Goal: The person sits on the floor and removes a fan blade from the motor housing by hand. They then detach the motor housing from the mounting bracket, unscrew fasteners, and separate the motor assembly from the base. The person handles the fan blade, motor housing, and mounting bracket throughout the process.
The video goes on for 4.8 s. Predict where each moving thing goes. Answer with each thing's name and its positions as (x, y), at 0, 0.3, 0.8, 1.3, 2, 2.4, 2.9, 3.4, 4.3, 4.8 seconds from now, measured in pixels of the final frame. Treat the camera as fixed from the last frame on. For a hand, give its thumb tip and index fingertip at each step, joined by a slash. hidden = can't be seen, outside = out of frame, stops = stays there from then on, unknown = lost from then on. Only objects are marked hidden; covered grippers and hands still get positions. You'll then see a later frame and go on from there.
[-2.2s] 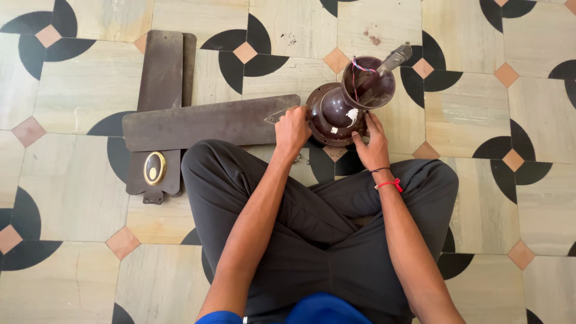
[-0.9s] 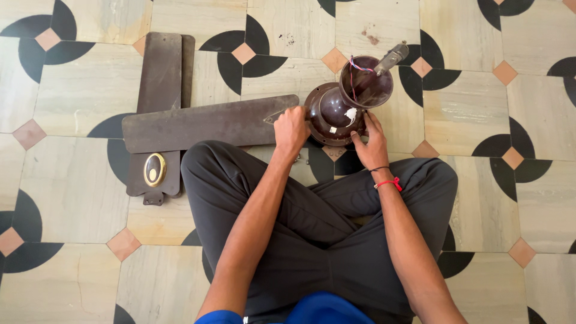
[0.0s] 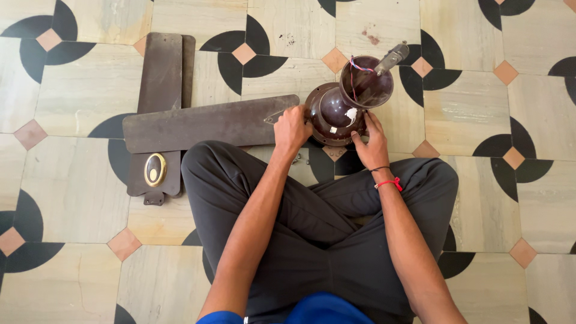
left hand: (306, 122)/(308, 114) (310, 122)/(305, 115) (314, 115)/(303, 120) (306, 123)/(309, 114) (310, 112)/(303, 118) (306, 123)/(306, 109) (309, 118)/(302, 119) (305, 125)/(307, 114) (310, 113)/(298, 120) (304, 122)/(306, 117)

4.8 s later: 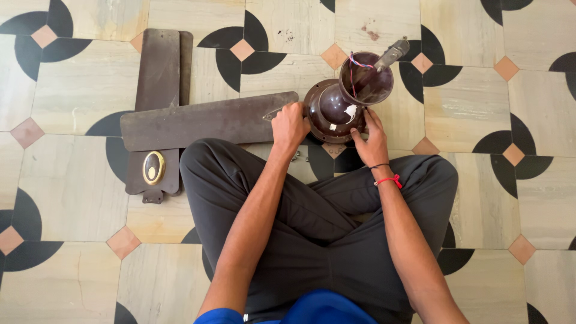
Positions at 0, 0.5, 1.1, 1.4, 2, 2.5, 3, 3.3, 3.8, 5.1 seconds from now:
left hand: (304, 118)/(305, 113) (305, 120)/(303, 104) (305, 118)/(305, 111) (306, 113)/(308, 111) (302, 151)/(306, 151) (297, 156)/(300, 147) (307, 141)/(305, 138) (310, 117)/(301, 118) (301, 114)/(303, 104) (299, 110)/(305, 101)

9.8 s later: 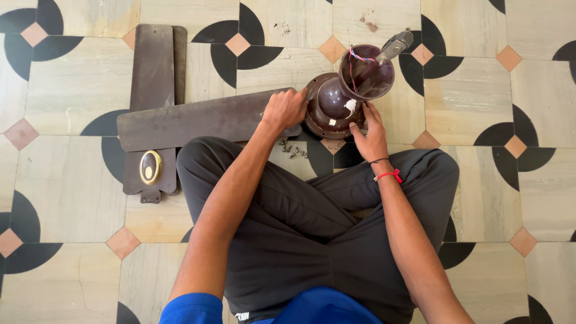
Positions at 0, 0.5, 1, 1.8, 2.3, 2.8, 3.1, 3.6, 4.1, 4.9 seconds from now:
left hand: (304, 101)/(301, 92) (307, 102)/(300, 86) (303, 102)/(300, 94) (308, 98)/(298, 102) (294, 102)/(306, 98) (297, 102)/(303, 101) (297, 103)/(297, 102) (303, 100)/(304, 95) (306, 100)/(301, 102) (299, 96)/(299, 94)

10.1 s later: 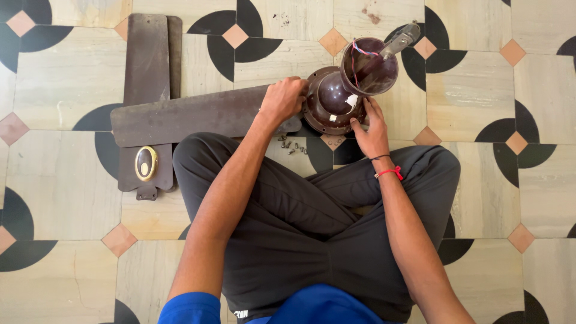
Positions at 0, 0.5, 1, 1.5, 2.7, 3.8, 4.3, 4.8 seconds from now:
left hand: (299, 98)/(306, 89) (302, 98)/(300, 90) (305, 94)/(300, 95) (311, 93)/(297, 100) (301, 98)/(303, 90) (311, 93)/(297, 100) (298, 98)/(304, 90) (304, 97)/(303, 90)

